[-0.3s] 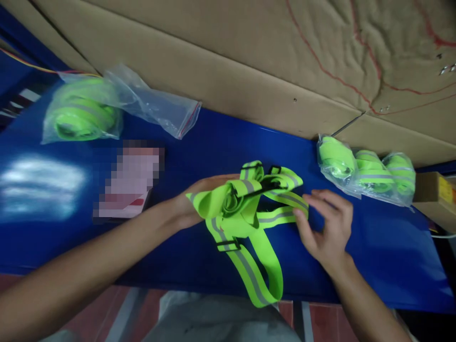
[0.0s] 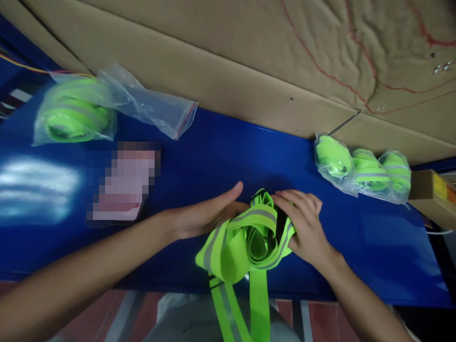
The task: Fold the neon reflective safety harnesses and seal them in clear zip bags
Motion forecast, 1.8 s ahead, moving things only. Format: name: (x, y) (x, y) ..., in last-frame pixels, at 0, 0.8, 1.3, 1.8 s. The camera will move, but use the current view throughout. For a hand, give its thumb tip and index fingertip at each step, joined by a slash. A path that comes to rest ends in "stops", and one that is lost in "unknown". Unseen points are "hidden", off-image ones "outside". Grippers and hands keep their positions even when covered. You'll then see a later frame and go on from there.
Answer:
neon reflective safety harness with black buckle: (247, 247) (250, 232) stops
left hand: (249, 182)/(264, 230) (257, 219)/(257, 207) (256, 202)/(251, 204) (255, 228)/(259, 212)
right hand: (284, 221)/(273, 201) (270, 223)/(260, 222) (272, 224)/(275, 197) (272, 222)/(277, 197)

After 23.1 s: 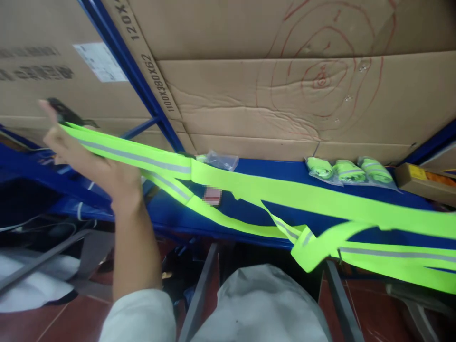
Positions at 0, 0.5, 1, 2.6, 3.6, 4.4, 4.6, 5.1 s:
neon reflective safety harness with black buckle: hidden (283, 183) (290, 168) (278, 158) (296, 136) (302, 185) (292, 201) (265, 210)

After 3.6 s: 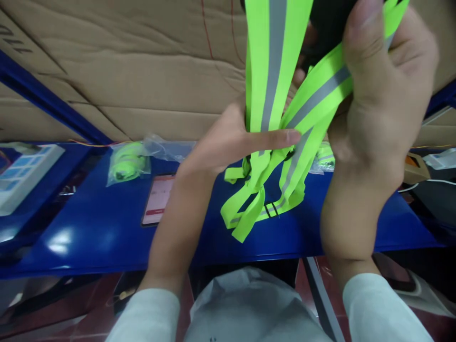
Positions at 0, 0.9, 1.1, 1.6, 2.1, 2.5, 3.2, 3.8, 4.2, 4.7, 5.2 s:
neon reflective safety harness with black buckle: (285, 119) (289, 198) (274, 219) (239, 222) (231, 224) (235, 226) (239, 230) (261, 231) (261, 227) (253, 229) (256, 228)
left hand: (299, 146)/(301, 94) (311, 224)/(313, 216) (288, 238)/(290, 234) (249, 238)/(246, 229) (234, 207)/(223, 181) (253, 183)/(260, 166) (273, 200)/(261, 176) (280, 203)/(271, 181) (273, 196)/(267, 180) (265, 194)/(263, 182) (267, 197)/(266, 180)
right hand: outside/(329, 21) (321, 76)/(316, 93) (306, 122)/(303, 131) (277, 160)/(280, 164) (271, 163)/(274, 167) (269, 162)/(275, 166) (269, 163)/(274, 164) (272, 165)/(274, 159) (281, 222)/(274, 205) (264, 211)/(267, 201) (269, 229)/(265, 211)

